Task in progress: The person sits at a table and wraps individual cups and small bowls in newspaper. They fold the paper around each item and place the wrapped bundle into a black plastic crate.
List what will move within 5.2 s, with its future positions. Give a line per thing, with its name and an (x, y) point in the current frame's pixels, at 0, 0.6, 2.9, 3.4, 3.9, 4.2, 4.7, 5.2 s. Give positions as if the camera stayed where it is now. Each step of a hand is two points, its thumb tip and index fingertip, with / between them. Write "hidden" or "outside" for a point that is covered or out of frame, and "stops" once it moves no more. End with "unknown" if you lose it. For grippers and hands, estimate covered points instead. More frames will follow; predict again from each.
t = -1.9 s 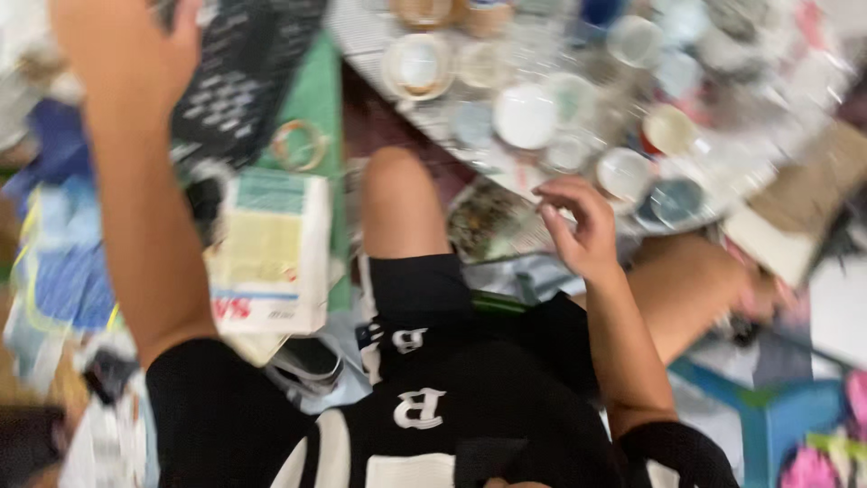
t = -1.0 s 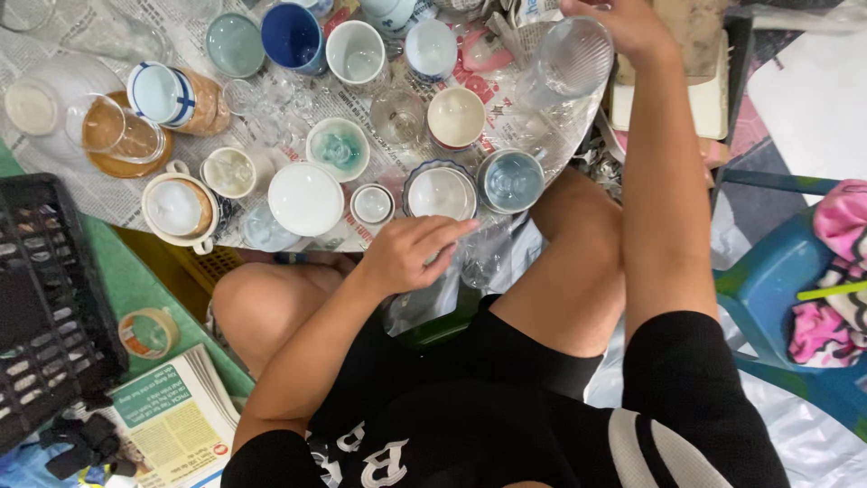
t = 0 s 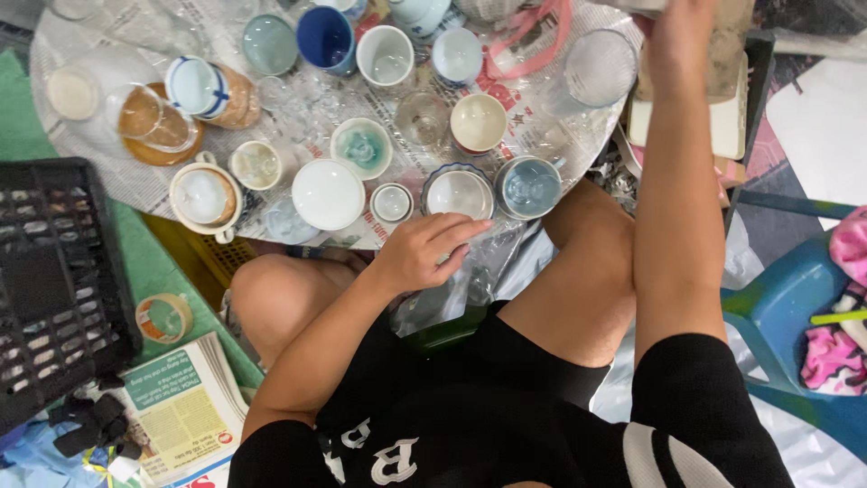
cream ribbed ceramic cup: hidden (376, 210) hidden hidden hidden hidden (492, 68) (492, 68)
newspaper sheet with blue headline and blue text box: (637, 7) (382, 176) (335, 166) (341, 171) (344, 170) (344, 168) (366, 196) (356, 206)
left hand: (460, 247)/(484, 221) (420, 219)/(398, 180) (285, 185)/(311, 151) (294, 189)/(317, 155) (303, 188)/(328, 156) (304, 188)/(329, 159) (351, 218)/(344, 168) (272, 255)/(285, 159)
right hand: outside (431, 181)/(428, 162) unknown

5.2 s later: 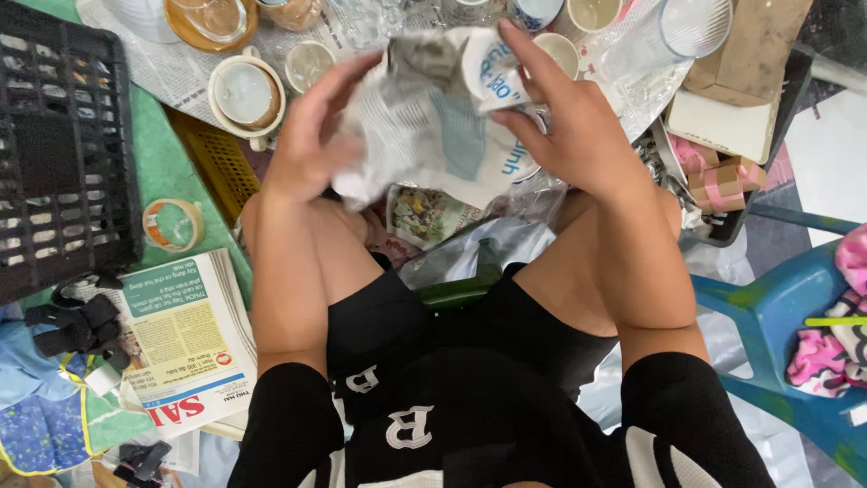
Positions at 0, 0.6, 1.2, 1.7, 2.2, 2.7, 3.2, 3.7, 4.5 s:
newspaper sheet with blue headline and blue text box: (436, 119) (429, 203) (418, 116) (390, 120) (410, 113) (424, 120) (436, 147) (426, 162) (429, 113)
left hand: (348, 150)/(367, 63) (407, 171)/(403, 146) (350, 101)/(338, 103) (280, 64)/(276, 52) (337, 99)/(330, 92) (321, 110)/(334, 116) (345, 145)/(338, 101) (395, 134)/(378, 128) (376, 110)/(371, 88)
right hand: (494, 120)/(507, 30) (515, 159)/(481, 105) (504, 60)/(513, 26) (459, 76)/(465, 85) (473, 72)/(470, 70) (523, 32)/(506, 22) (481, 120)/(478, 84) (477, 117)/(490, 104) (461, 95)/(458, 72)

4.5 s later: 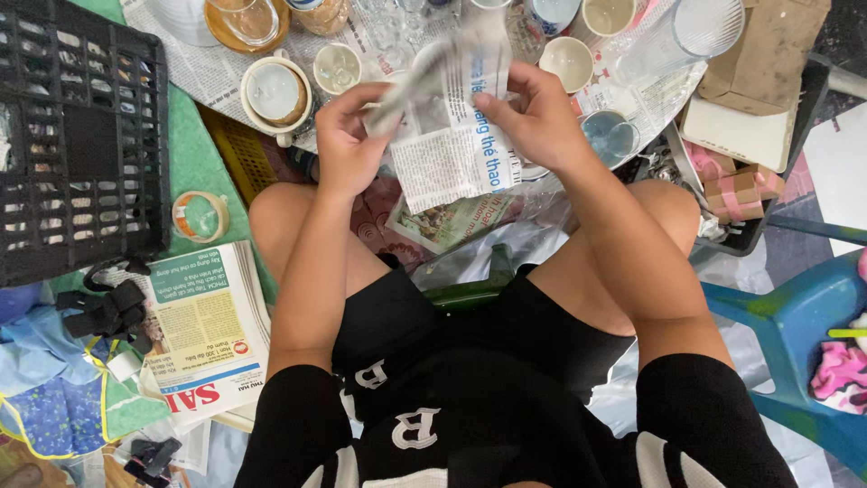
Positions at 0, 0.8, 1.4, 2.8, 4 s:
newspaper sheet with blue headline and blue text box: (451, 119) (449, 139) (469, 168) (460, 127) (448, 124)
left hand: (401, 115)/(397, 94) (412, 148)/(423, 100) (442, 155)/(440, 144) (429, 124)/(430, 114) (414, 136)/(430, 122)
right hand: (483, 104)/(480, 82) (476, 110)/(478, 79) (473, 119)/(474, 81) (476, 107)/(478, 71) (459, 127)/(449, 88)

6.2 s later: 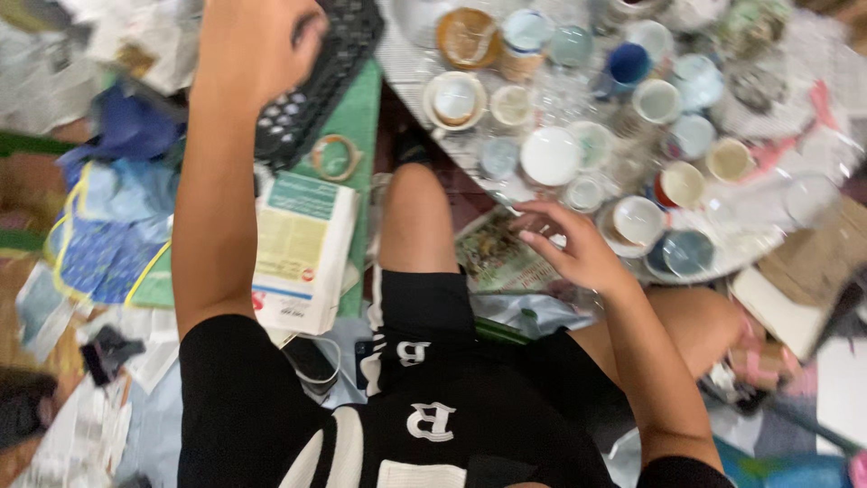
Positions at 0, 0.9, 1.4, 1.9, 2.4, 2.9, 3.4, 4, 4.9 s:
newspaper sheet with blue headline and group photo: (756, 84) (756, 84) (763, 92) outside (673, 144) (632, 137) (730, 170) (565, 147) (588, 157)
left hand: (340, 49)/(345, 44) (623, 244)/(675, 219) (626, 247)/(678, 220) (633, 220)/(655, 198) (545, 147)/(574, 148) (497, 139)/(531, 133) (572, 178)/(582, 156) (485, 129)/(484, 111) (500, 128)/(516, 125)
right hand: (524, 239)/(516, 206) (702, 137)/(744, 116) (701, 132)/(743, 104) (720, 118)/(801, 64) (599, 216)/(626, 159) (605, 213)/(607, 197) (637, 200)/(660, 183) (717, 215)/(723, 222) (692, 197)/(690, 203)

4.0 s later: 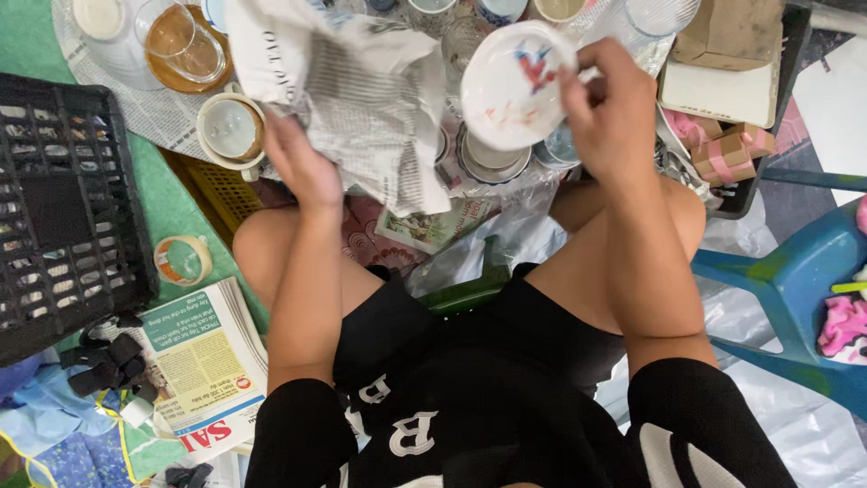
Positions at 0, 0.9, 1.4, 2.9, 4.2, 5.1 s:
small white dish with red and blue painting: (519, 85) (537, 48) (531, 47) (498, 42) stops
newspaper sheet with blue headline and group photo: (359, 102) (373, 111) (373, 113) (410, 159) (400, 152) (384, 157)
left hand: (287, 123)/(280, 98) (290, 120)/(313, 96) (299, 120)/(322, 101) (388, 147)/(351, 68) (363, 115)/(369, 102) (325, 139)/(348, 140)
right hand: (564, 72)/(575, 74) (548, 46)/(554, 50) (530, 67)/(542, 64) (500, 70)/(500, 85) (488, 87)/(493, 63) (488, 97)/(498, 45)

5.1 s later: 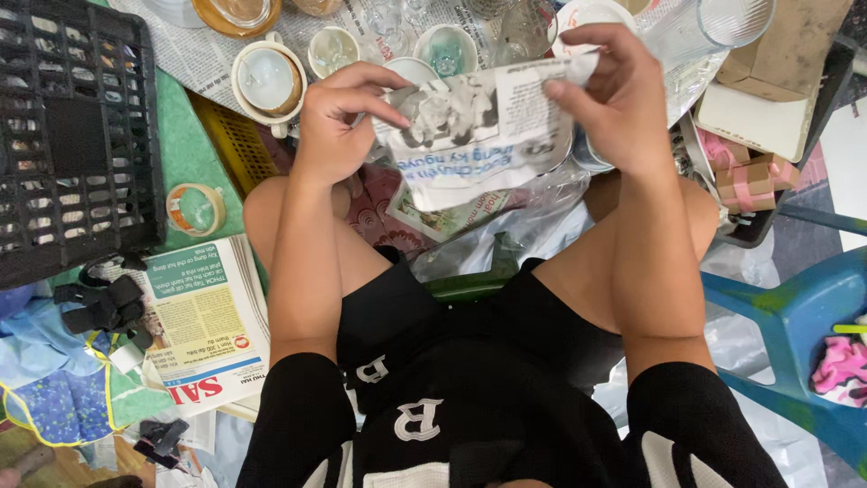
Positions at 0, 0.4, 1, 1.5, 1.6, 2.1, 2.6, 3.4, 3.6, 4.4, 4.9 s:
newspaper sheet with blue headline and group photo: (481, 131) (486, 143) (481, 172) (465, 108) (461, 97) (458, 95) (476, 126) (470, 167) (481, 158) (481, 124) (469, 123)
left hand: (374, 112)/(399, 116) (460, 153)/(448, 106) (453, 169)/(444, 143) (436, 109)/(432, 97) (432, 100)/(428, 87) (414, 97)/(416, 87) (392, 113)/(413, 112) (464, 138)/(457, 127) (458, 140)/(453, 133) (430, 117)/(441, 101) (419, 123)/(438, 112)
right hand: (549, 91)/(568, 39) (513, 133)/(518, 85) (503, 134)/(524, 117) (522, 91)/(549, 39) (490, 132)/(503, 78) (504, 91)/(497, 72) (536, 72)/(533, 70) (492, 109)/(501, 104) (498, 102)/(507, 92) (500, 107)/(498, 86) (489, 118)/(489, 96)

